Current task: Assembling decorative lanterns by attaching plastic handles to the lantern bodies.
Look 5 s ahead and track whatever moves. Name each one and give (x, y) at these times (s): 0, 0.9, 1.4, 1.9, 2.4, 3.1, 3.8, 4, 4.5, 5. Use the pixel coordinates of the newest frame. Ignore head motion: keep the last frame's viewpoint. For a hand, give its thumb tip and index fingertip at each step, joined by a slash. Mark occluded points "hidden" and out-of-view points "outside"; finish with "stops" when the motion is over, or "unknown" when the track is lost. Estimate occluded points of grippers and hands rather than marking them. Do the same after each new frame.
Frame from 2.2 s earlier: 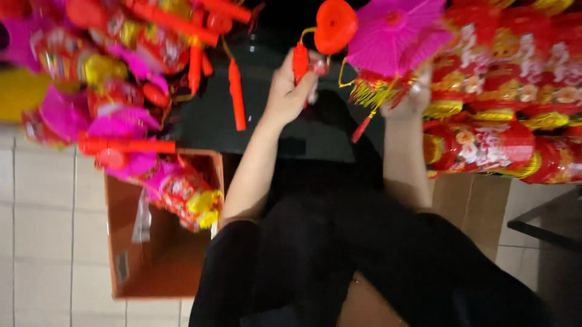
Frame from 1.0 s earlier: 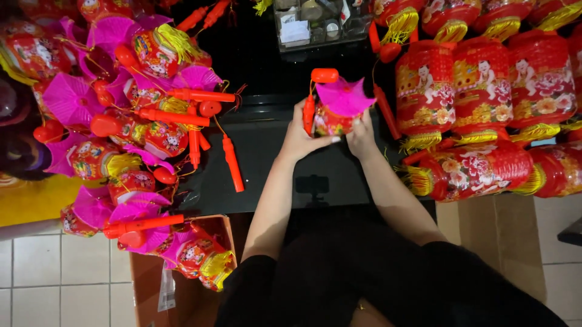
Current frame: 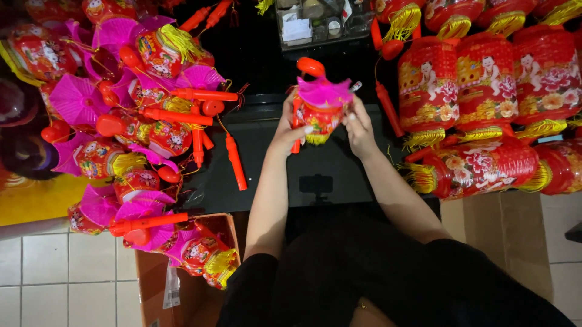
small red lantern with pink roof and yellow tassel: (322, 109) (330, 123) (328, 119) (320, 110) (333, 110) (344, 112) (331, 113) (325, 119) (327, 122) (326, 109)
red plastic lantern handle: (296, 124) (301, 139) (301, 135) (295, 125) (297, 123) (296, 120) (302, 123) (302, 128) (303, 126) (304, 122)
left hand: (312, 128)/(296, 87) (317, 142)/(318, 109) (320, 142)/(312, 88) (314, 133)/(302, 95) (314, 118)/(307, 118) (309, 114)/(305, 111) (306, 119)/(310, 100) (302, 116)/(308, 100) (309, 124)/(312, 101) (311, 112)/(315, 101)
right hand: (346, 111)/(343, 90) (358, 110)/(356, 87) (345, 117)/(339, 111) (339, 117)/(336, 115) (332, 127)/(344, 93) (368, 110)/(350, 99) (348, 100)/(320, 116) (341, 107)/(317, 116) (336, 114)/(352, 101) (311, 139)/(314, 124)

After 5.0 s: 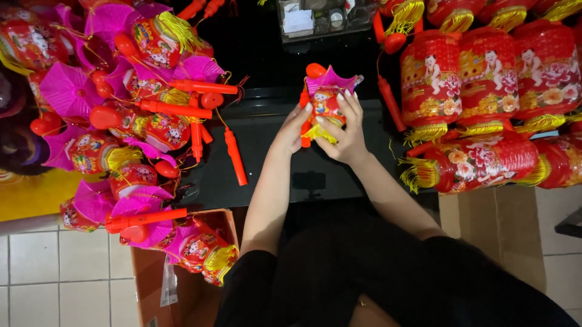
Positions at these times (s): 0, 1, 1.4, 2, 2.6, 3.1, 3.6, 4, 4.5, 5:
small red lantern with pink roof and yellow tassel: (328, 103) (327, 103) (323, 101) (297, 91) (317, 97) (309, 91) (340, 111) (329, 105) stops
red plastic lantern handle: (305, 116) (299, 116) (296, 114) (277, 113) (292, 113) (286, 111) (289, 113) (305, 130) stops
left hand: (312, 106)/(316, 95) (321, 128)/(303, 88) (320, 124)/(299, 87) (282, 110)/(280, 94) (311, 115)/(293, 84) (315, 108)/(285, 83) (294, 104)/(289, 96) (322, 128)/(310, 103) (327, 129)/(308, 98) (328, 132)/(313, 103)
right hand: (313, 134)/(317, 119) (325, 138)/(324, 114) (321, 132)/(325, 129) (321, 141)/(309, 145) (336, 134)/(316, 130) (326, 122)/(345, 84) (345, 139)/(348, 96) (320, 134)/(348, 101) (348, 129)/(379, 87) (340, 113)/(357, 87)

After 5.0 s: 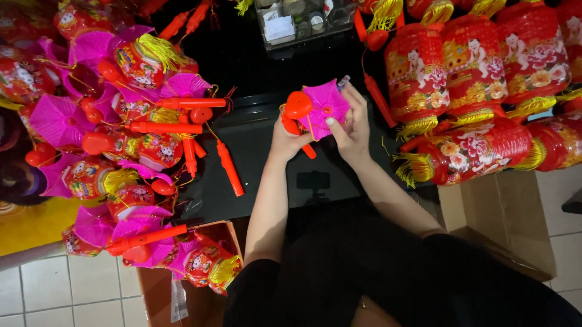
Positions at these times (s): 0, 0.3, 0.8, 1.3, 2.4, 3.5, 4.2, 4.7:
small red lantern with pink roof and yellow tassel: (322, 111) (327, 106) (316, 98) (328, 96) (418, 182) (295, 129) (297, 129) (334, 98)
red plastic lantern handle: (299, 137) (300, 137) (291, 135) (303, 134) (360, 132) (336, 117) (337, 120) (334, 122)
left hand: (320, 136)/(302, 109) (319, 133)/(301, 107) (305, 127)/(289, 104) (318, 123)/(289, 103) (343, 189)/(318, 132) (266, 134)/(259, 119) (279, 133)/(245, 118) (344, 144)/(339, 144)
right hand: (329, 117)/(343, 91) (328, 126)/(351, 93) (340, 129)/(332, 114) (302, 158)/(313, 125) (362, 115)/(343, 104) (338, 125)/(330, 110) (343, 112)/(326, 121) (339, 115)/(334, 125)

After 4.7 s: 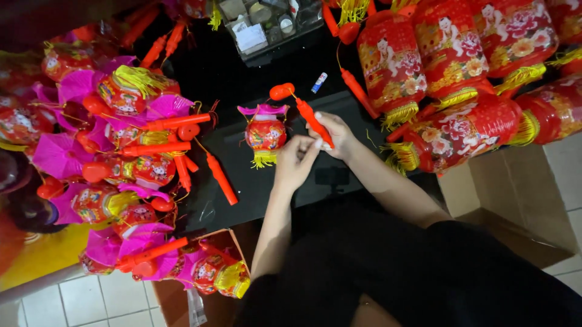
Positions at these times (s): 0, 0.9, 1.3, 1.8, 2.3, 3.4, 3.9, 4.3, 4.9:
red plastic lantern handle: (314, 123) (304, 128) (306, 128) (304, 130) (304, 125) (302, 118) stops
left hand: (320, 144)/(316, 145) (303, 127)/(305, 105) (298, 126)/(304, 108) (295, 126)/(299, 109) (288, 118)/(290, 108) (282, 116)/(283, 105) stops
right hand: (317, 115)/(313, 125) (308, 122)/(302, 125) (309, 124)/(304, 133) (307, 125)/(307, 135) (315, 134)/(311, 128) (318, 124)/(319, 115) (318, 127)/(319, 119) (321, 122)/(317, 117) (327, 120)/(327, 107)

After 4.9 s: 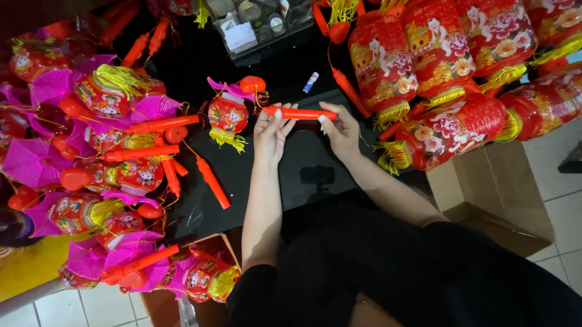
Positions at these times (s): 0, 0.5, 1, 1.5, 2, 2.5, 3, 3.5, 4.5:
red plastic lantern handle: (300, 114) (281, 115) (283, 122) (292, 123) (286, 116) (301, 98) (288, 115) (290, 112) (285, 110)
left hand: (278, 112)/(280, 105) (278, 111)/(271, 111) (278, 111)/(280, 113) (293, 115)/(288, 116) (284, 109)/(281, 112) (272, 103)/(280, 102) (270, 111)/(269, 99) (277, 109)/(273, 96) (274, 108)/(273, 97)
right hand: (322, 117)/(322, 105) (297, 123)/(302, 127) (300, 82)/(306, 79) (308, 84)/(308, 72) (290, 109)/(283, 90) (303, 95)/(297, 83) (287, 122)/(284, 107) (292, 117)/(288, 108) (295, 115)/(289, 110)

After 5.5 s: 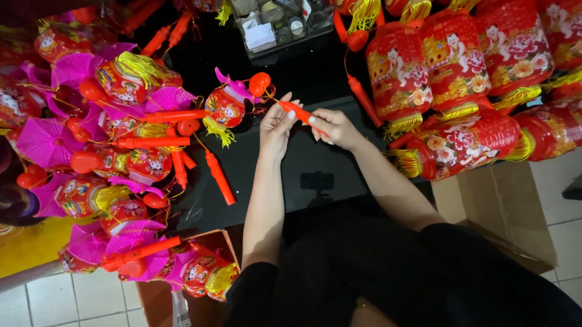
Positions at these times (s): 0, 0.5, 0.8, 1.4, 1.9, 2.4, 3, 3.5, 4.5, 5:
small red lantern with pink roof and yellow tassel: (226, 105) (226, 105) (226, 105) (226, 105) (226, 105) (226, 105) (259, 111) (282, 122) (281, 120) (282, 117)
red plastic lantern handle: (304, 116) (302, 117) (302, 118) (299, 119) (306, 124) (309, 114) (319, 114) stops
left hand: (295, 113)/(289, 96) (295, 112)/(291, 98) (299, 117)/(295, 101) (295, 114)/(289, 101) (302, 123)/(299, 107) (284, 134)/(284, 125) (268, 120)/(245, 112) (269, 133)/(280, 119) stops
right hand: (310, 118)/(307, 127) (304, 126)/(307, 115) (310, 125)/(308, 124) (297, 132)/(299, 116) (313, 127)/(305, 123) (314, 120)/(303, 110) (320, 110)/(309, 104) (328, 102)/(315, 107) (322, 105)/(311, 106) (322, 105)/(311, 104)

